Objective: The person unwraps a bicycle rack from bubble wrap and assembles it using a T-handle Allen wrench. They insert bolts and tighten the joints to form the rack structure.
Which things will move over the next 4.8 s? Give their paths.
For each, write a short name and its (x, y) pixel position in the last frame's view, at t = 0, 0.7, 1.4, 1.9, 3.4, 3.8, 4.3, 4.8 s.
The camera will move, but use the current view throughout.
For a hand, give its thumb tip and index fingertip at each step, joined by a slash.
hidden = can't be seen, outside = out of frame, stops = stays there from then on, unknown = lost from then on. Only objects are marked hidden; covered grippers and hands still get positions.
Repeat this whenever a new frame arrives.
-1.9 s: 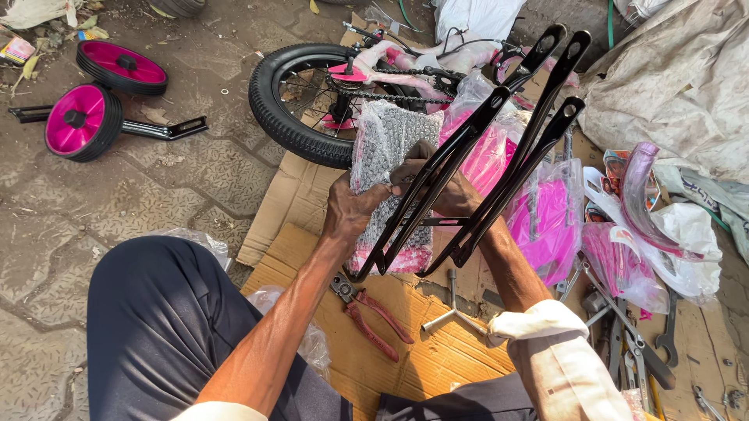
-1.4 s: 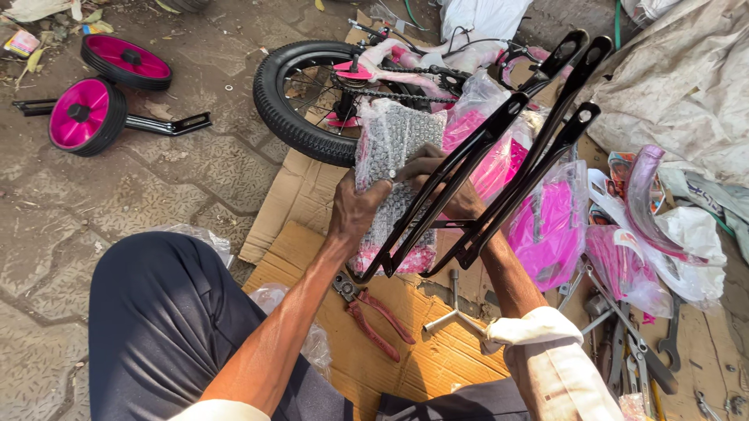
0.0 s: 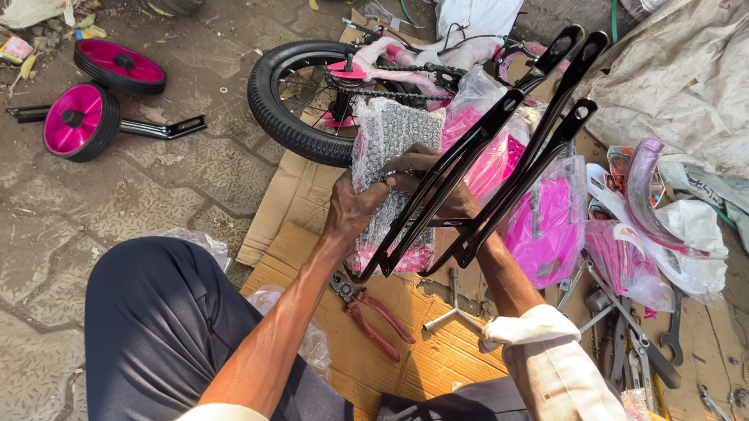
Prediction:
black metal bicycle rack: (451, 214) (444, 192) (427, 175) (429, 177) (378, 124) (408, 173) (406, 161) (405, 162)
bubble-wrapped pink seat pad: (396, 185) (399, 176) (407, 165) (406, 167) (370, 134) (394, 183) (392, 170) (392, 171)
small silver nut: hidden hidden hidden hidden hidden (398, 193) (385, 168) (383, 169)
left hand: (386, 186)/(381, 177) (379, 184)/(379, 182) (366, 176)/(380, 166) (411, 172)/(353, 114) (340, 108)/(337, 98) (381, 138)/(377, 134) (386, 136)/(375, 124) (388, 138)/(377, 130)
right hand: (394, 179)/(391, 168) (485, 131)/(479, 128) (466, 100)/(469, 87) (460, 112)/(467, 100) (479, 189)/(474, 191) (404, 196)/(404, 187) (385, 176)/(390, 166) (382, 176)/(388, 171)

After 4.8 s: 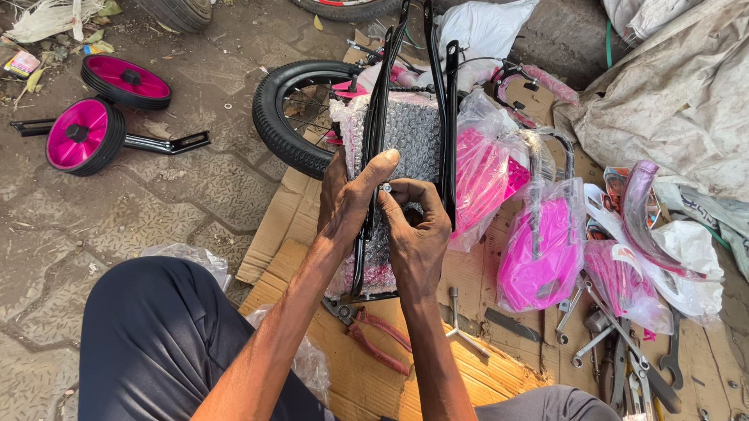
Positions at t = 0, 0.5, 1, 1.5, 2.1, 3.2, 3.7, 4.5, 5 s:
black metal bicycle rack: (407, 182) (409, 185) (408, 185) (406, 186) (410, 185) (372, 160) (389, 174) (400, 187) (398, 186)
bubble-wrapped pink seat pad: (394, 191) (395, 191) (396, 191) (395, 191) (399, 188) (371, 176) (384, 177) (392, 186) (390, 185)
small silver nut: (385, 188) (387, 189) (388, 188) (384, 187) hidden (348, 165) (364, 175) (379, 185) (380, 185)
small silver nut: hidden hidden hidden hidden hidden hidden (480, 229) (422, 188) (417, 186)
left hand: (391, 159)/(379, 150) (393, 160)/(385, 156) (393, 161)/(384, 149) (389, 159)/(380, 149) (392, 158)/(385, 155) (328, 128)/(363, 126) (354, 150)/(360, 143) (384, 157)/(376, 145) (383, 158)/(375, 148)
right hand: (384, 195)/(390, 190) (385, 197)/(387, 181) (385, 198)/(400, 192) (380, 202)/(388, 202) (386, 189)/(390, 183) (517, 223)/(509, 219) (485, 236)/(483, 218) (425, 196)/(429, 184) (418, 195)/(424, 184)

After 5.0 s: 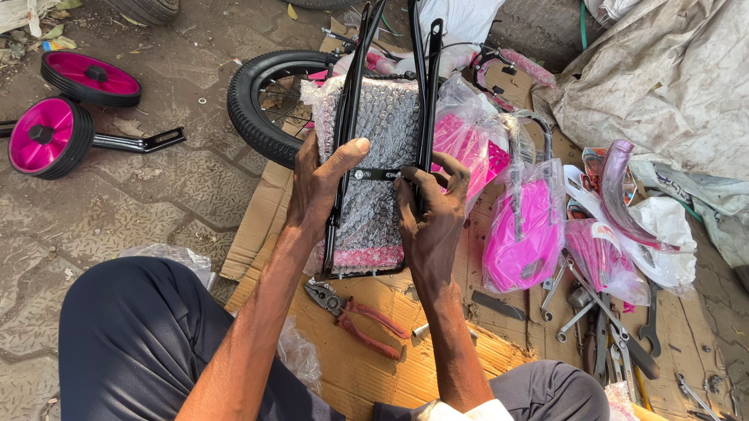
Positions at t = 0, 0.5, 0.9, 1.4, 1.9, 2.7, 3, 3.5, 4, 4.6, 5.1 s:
black metal bicycle rack: (378, 174) (378, 173) (378, 175) (379, 173) (381, 171) (391, 176) (392, 179) (390, 176) (398, 177) (355, 158) (361, 166)
bubble-wrapped pink seat pad: (370, 174) (370, 173) (370, 175) (369, 173) (373, 166) (382, 168) (384, 170) (380, 168) (384, 166) (349, 148) (353, 157)
Y-shaped socket wrench: (425, 327) (425, 327) (425, 327) (425, 327) (425, 327) (425, 327) (425, 327) (425, 327) (425, 327) (441, 313) (457, 287)
small silver nut: (359, 174) (360, 173) (359, 175) (357, 173) (360, 173) hidden hidden hidden hidden (332, 160) (337, 172)
small silver nut: (398, 174) (399, 174) (397, 176) (397, 175) (400, 170) (406, 177) (405, 177) (404, 177) (389, 166) (374, 156) (379, 166)
left hand: (361, 146)/(354, 136) (362, 146)/(353, 136) (361, 147)/(354, 136) (360, 146)/(355, 136) (356, 149)/(350, 129) (375, 160)/(333, 126) (378, 162)/(324, 125) (376, 153)/(334, 127) (379, 153)/(344, 136) (329, 142)/(279, 103) (331, 157)/(301, 120)
right hand: (399, 183)/(405, 172) (397, 184)/(406, 174) (391, 180)/(408, 186) (391, 185)/(410, 188) (400, 180)/(411, 173) (410, 184)/(418, 176) (410, 180)/(416, 182) (396, 183)/(411, 178) (370, 190)/(380, 182) (446, 328)/(436, 298) (458, 284)/(459, 279)

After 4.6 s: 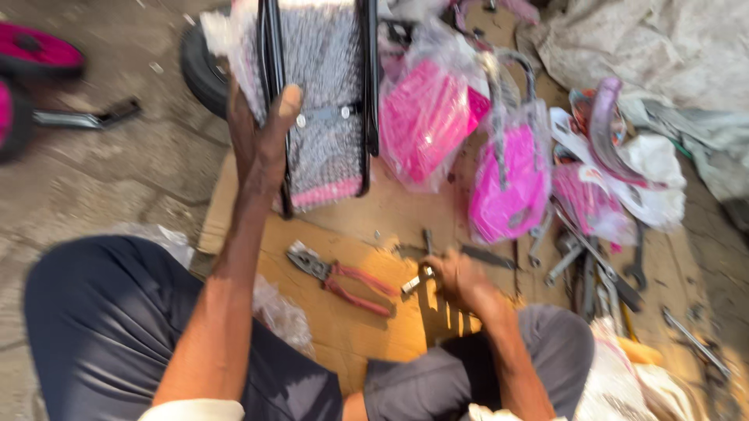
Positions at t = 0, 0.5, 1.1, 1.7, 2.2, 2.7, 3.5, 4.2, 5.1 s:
black metal bicycle rack: (325, 116) (332, 125) (350, 129) (356, 123) (358, 126) (363, 127) (357, 132) (366, 137) (377, 126)
bubble-wrapped pink seat pad: (317, 105) (323, 115) (340, 115) (346, 110) (349, 112) (354, 112) (347, 116) (357, 116) (373, 105)
Y-shaped socket wrench: (431, 271) (441, 243) (399, 156) (412, 141) (417, 154) (413, 156) (402, 163) (405, 170) (389, 162)
left hand: (292, 100)/(236, 60) (296, 116)/(264, 78) (325, 122)/(269, 85) (337, 116)/(277, 79) (341, 122)/(293, 80) (348, 124)/(310, 83) (346, 123)/(307, 84) (353, 138)/(318, 97) (365, 141)/(321, 75)
right hand: (437, 285)/(425, 257) (443, 240)/(444, 236) (411, 161)/(403, 154) (432, 162)/(422, 126) (434, 142)/(415, 174) (419, 168)/(434, 144) (410, 181)/(420, 144) (429, 162)/(410, 172) (389, 173)/(391, 157)

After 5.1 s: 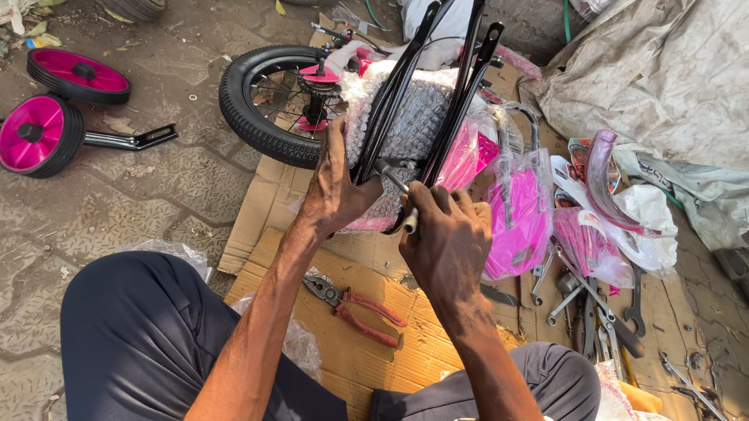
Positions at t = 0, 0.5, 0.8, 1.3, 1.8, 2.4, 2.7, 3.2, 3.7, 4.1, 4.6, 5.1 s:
black metal bicycle rack: (398, 163) (403, 149) (393, 151) (395, 148) (402, 153) (403, 153) (401, 154) (400, 155) (408, 158) (383, 145) (376, 142) (376, 145)
bubble-wrapped pink seat pad: (396, 144) (398, 132) (387, 137) (389, 133) (401, 136) (399, 136) (397, 136) (397, 138) (405, 141) (380, 125) (372, 124) (372, 125)
Y-shaped socket wrench: (413, 196) (415, 185) (409, 188) (413, 187) (429, 190) (418, 183) (412, 180) (409, 189) (417, 191) (394, 191) (394, 184) (381, 189)
left hand: (385, 175)/(351, 114) (387, 166)/(345, 106) (386, 165)/(333, 109) (388, 166)/(332, 114) (396, 167)/(352, 111) (391, 165)/(349, 111) (393, 161)/(346, 109) (389, 167)/(344, 117) (396, 165)/(364, 117) (375, 157)/(332, 104) (371, 157)/(313, 107) (368, 158)/(326, 104)
right hand: (408, 206)/(411, 191) (423, 177)/(411, 187) (400, 210)/(440, 191) (428, 190)/(423, 196) (445, 177)/(418, 205) (405, 205)/(437, 189) (412, 191)/(415, 173) (420, 186)/(398, 203) (425, 180)/(408, 200) (407, 191)/(399, 198) (400, 176)/(392, 184) (396, 175)/(379, 189)

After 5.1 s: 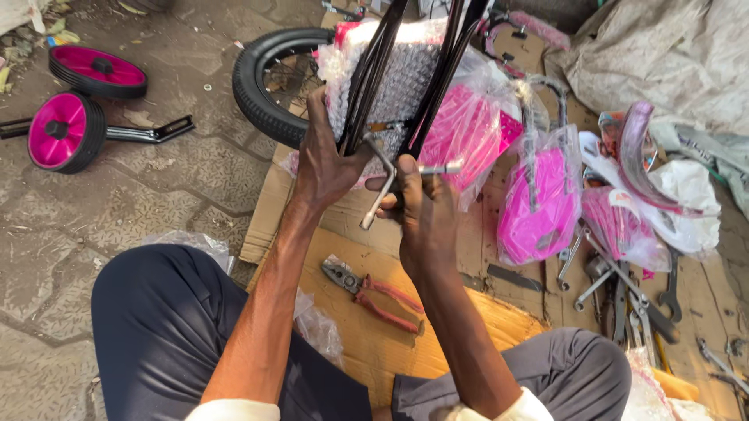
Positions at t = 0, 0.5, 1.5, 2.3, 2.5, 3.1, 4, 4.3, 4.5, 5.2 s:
Y-shaped socket wrench: (393, 172) (390, 172) (394, 169) (370, 193) (394, 171) (381, 180) (416, 175) (418, 175) (420, 180) (450, 187)
left hand: (380, 141)/(334, 86) (380, 138)/(335, 86) (375, 138)/(333, 88) (366, 153)/(334, 103) (366, 148)/(324, 97) (366, 140)/(336, 106) (359, 152)/(332, 106) (360, 157)/(329, 109) (361, 148)/(331, 107) (356, 147)/(332, 108)
right hand: (408, 157)/(391, 172) (380, 198)/(412, 171) (387, 193)/(406, 163) (362, 170)/(382, 180) (376, 146)/(368, 170) (375, 173)/(373, 178) (419, 162)/(423, 160) (425, 146)/(409, 160) (437, 144)/(402, 155) (449, 192)/(433, 198)

